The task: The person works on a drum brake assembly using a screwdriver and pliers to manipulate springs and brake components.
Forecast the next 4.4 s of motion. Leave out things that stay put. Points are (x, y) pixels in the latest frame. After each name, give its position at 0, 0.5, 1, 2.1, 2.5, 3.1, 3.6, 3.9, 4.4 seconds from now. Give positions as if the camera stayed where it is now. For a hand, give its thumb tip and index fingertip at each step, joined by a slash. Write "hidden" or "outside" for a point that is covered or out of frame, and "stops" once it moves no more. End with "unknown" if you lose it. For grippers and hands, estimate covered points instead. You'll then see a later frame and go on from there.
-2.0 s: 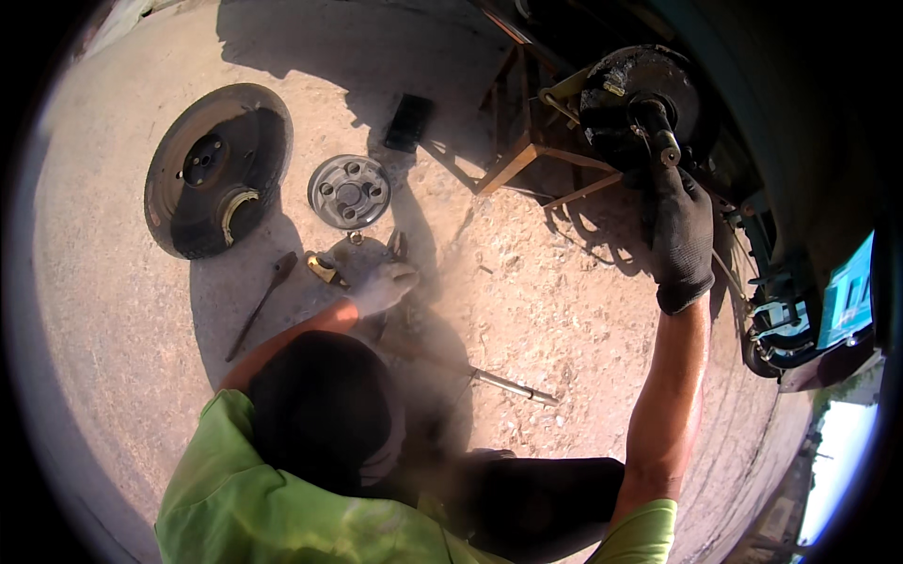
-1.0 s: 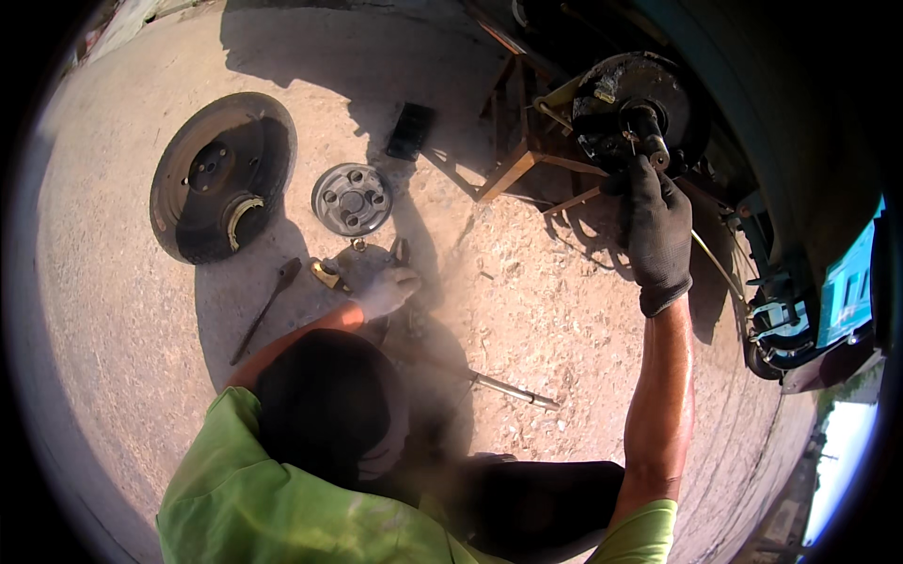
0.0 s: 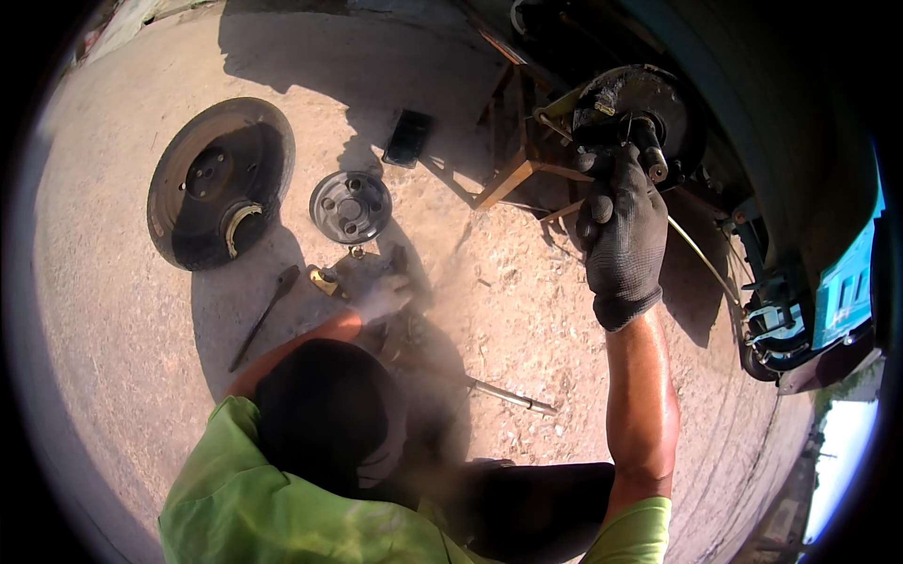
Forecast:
small red-handled screwdriver: (626, 141) (619, 171) (625, 173) (625, 169) (628, 168) (630, 170) (636, 173) (637, 171) (637, 165)
right hand: (618, 162)/(587, 169) (622, 183)/(587, 185) (625, 189)/(597, 184) (600, 196)/(600, 173) (608, 194)/(605, 168) (610, 199)/(600, 170) (627, 184)/(612, 176) (634, 179)/(615, 177) (629, 175)/(612, 177)

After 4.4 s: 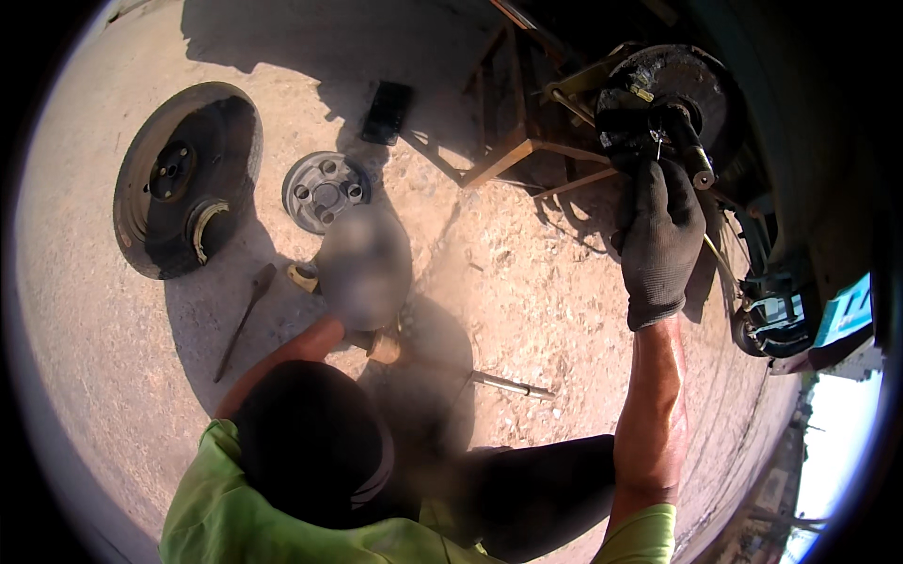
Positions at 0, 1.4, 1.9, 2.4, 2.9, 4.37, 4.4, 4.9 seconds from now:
left hand: (387, 285)/(392, 282) (632, 152)/(613, 141) (648, 139)/(628, 143) (634, 146)/(621, 158) (625, 148)/(623, 157) (625, 139)/(625, 131) (626, 140)/(625, 131) (544, 170)/(531, 187)
right hand: (651, 165)/(629, 164) (641, 149)/(603, 160) (638, 154)/(606, 161) (629, 159)/(605, 168) (636, 157)/(613, 165) (623, 148)/(611, 156) (627, 147)/(611, 157) (642, 158)/(610, 161)

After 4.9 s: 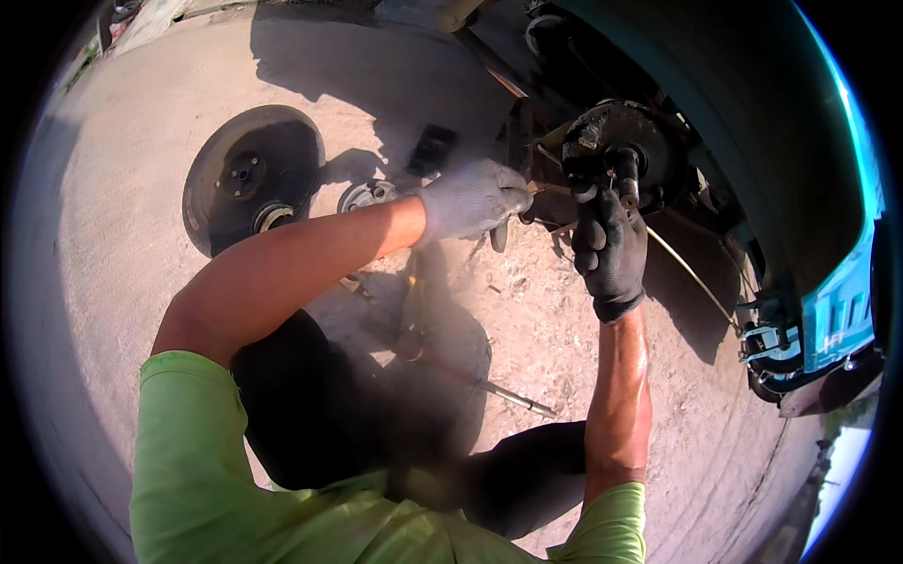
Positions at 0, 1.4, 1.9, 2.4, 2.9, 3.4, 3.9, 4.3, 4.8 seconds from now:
small red-handled screwdriver: (611, 186) (604, 192) (582, 209) (534, 230) (499, 325) (486, 293) stops
long yellow-handled screwdriver: hidden (438, 389) (438, 389) (438, 389) (438, 389) (473, 400) (504, 408) (568, 346) (503, 173)
left hand: (531, 203)/(525, 217) (439, 318)/(432, 313) (432, 312)/(442, 309) (417, 289)/(425, 288) (399, 296)/(392, 294) (413, 283)/(413, 279) (411, 272)/(414, 268) (476, 288)/(484, 289) (473, 169)/(487, 155)
right hand: (610, 193)/(584, 197) (606, 211)/(587, 201) (603, 184)/(577, 159) (544, 211)/(527, 207) (498, 321)/(501, 322) (470, 380)/(477, 394) (472, 352)/(472, 363) (553, 262)/(539, 279) (680, 202)/(677, 183)

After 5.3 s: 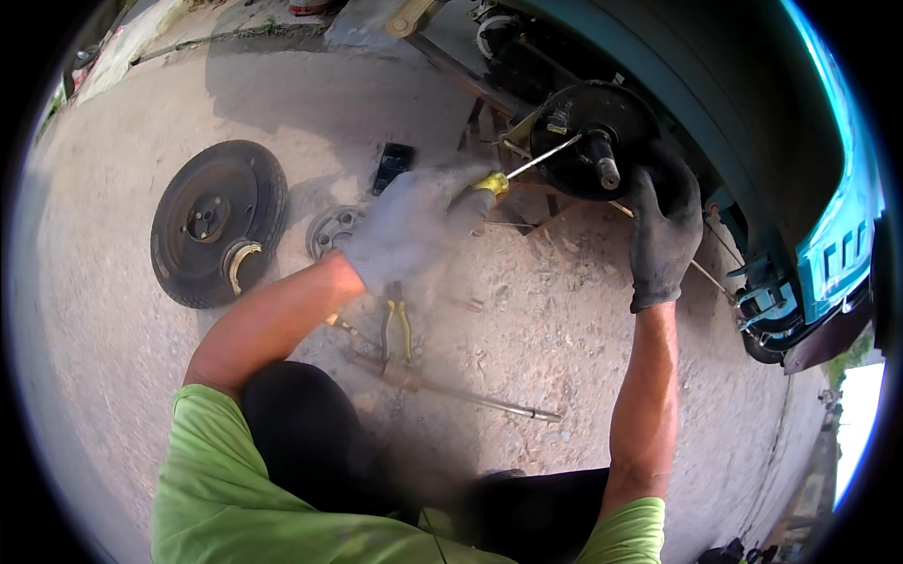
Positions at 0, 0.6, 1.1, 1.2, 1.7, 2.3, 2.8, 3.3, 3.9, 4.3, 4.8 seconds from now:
long yellow-handled screwdriver: (504, 179) (498, 171) (497, 169) (495, 171) (494, 172) (505, 165) (503, 149) (502, 163) (514, 145) (531, 119) (525, 182)
left hand: (490, 198)/(491, 176) (491, 202)/(495, 176) (503, 205)/(505, 205) (505, 202)/(505, 194) (502, 201)/(505, 198) (491, 195)/(494, 165) (489, 180)/(490, 157) (502, 194)/(502, 194) (492, 157)/(487, 153) (517, 138)/(501, 134) (543, 162)/(528, 152)
right hand: (636, 173)/(658, 147) (597, 161)/(652, 146) (597, 155)/(650, 142) (598, 156)/(652, 142) (598, 159)/(651, 141) (597, 161)/(645, 142) (600, 160)/(648, 141) (597, 159)/(642, 142) (612, 157)/(651, 133) (615, 158)/(641, 127) (612, 165)/(644, 128)

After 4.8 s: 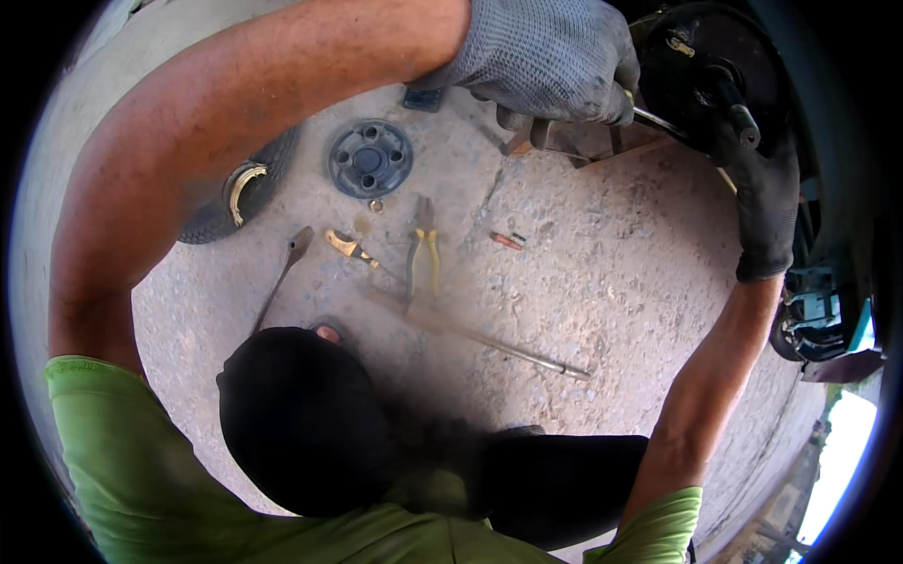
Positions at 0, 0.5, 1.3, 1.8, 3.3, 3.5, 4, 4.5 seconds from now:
long yellow-handled screwdriver: (629, 107) (610, 52) (657, 35) (651, 32) (618, 62) (643, 69) (633, 51) (600, 83)
left hand: (672, 86)/(642, 68) (581, 64)/(542, 75) (608, 41)/(562, 58) (606, 34)/(555, 56) (613, 50)/(574, 76) (598, 73)/(579, 65) (605, 45)/(563, 38) (592, 99)/(587, 69)
right hand: (721, 114)/(753, 84) (728, 121)/(752, 92) (759, 134)/(745, 93) (755, 122)/(744, 90) (760, 137)/(745, 95) (765, 134)/(745, 97) (763, 128)/(743, 91) (730, 126)/(739, 88)

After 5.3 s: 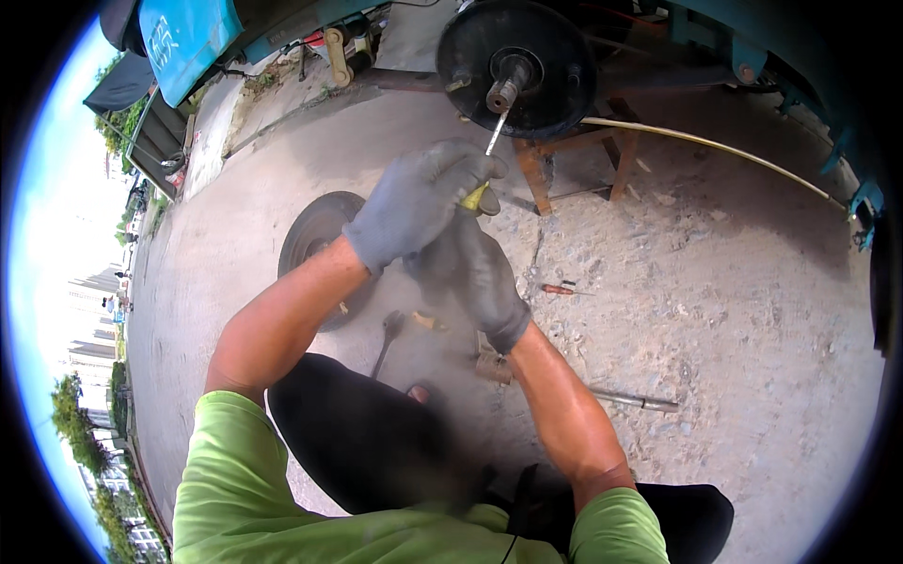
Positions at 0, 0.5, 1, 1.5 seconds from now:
long yellow-handled screwdriver: (480, 183) (498, 126) (498, 122) (525, 170)
left hand: (484, 163)/(495, 171) (522, 135)/(521, 170) (524, 141)/(509, 159) (535, 195)/(518, 195)
right hand: (468, 208)/(425, 239) (477, 204)/(437, 237) (465, 197)/(421, 234) (475, 227)/(445, 244)

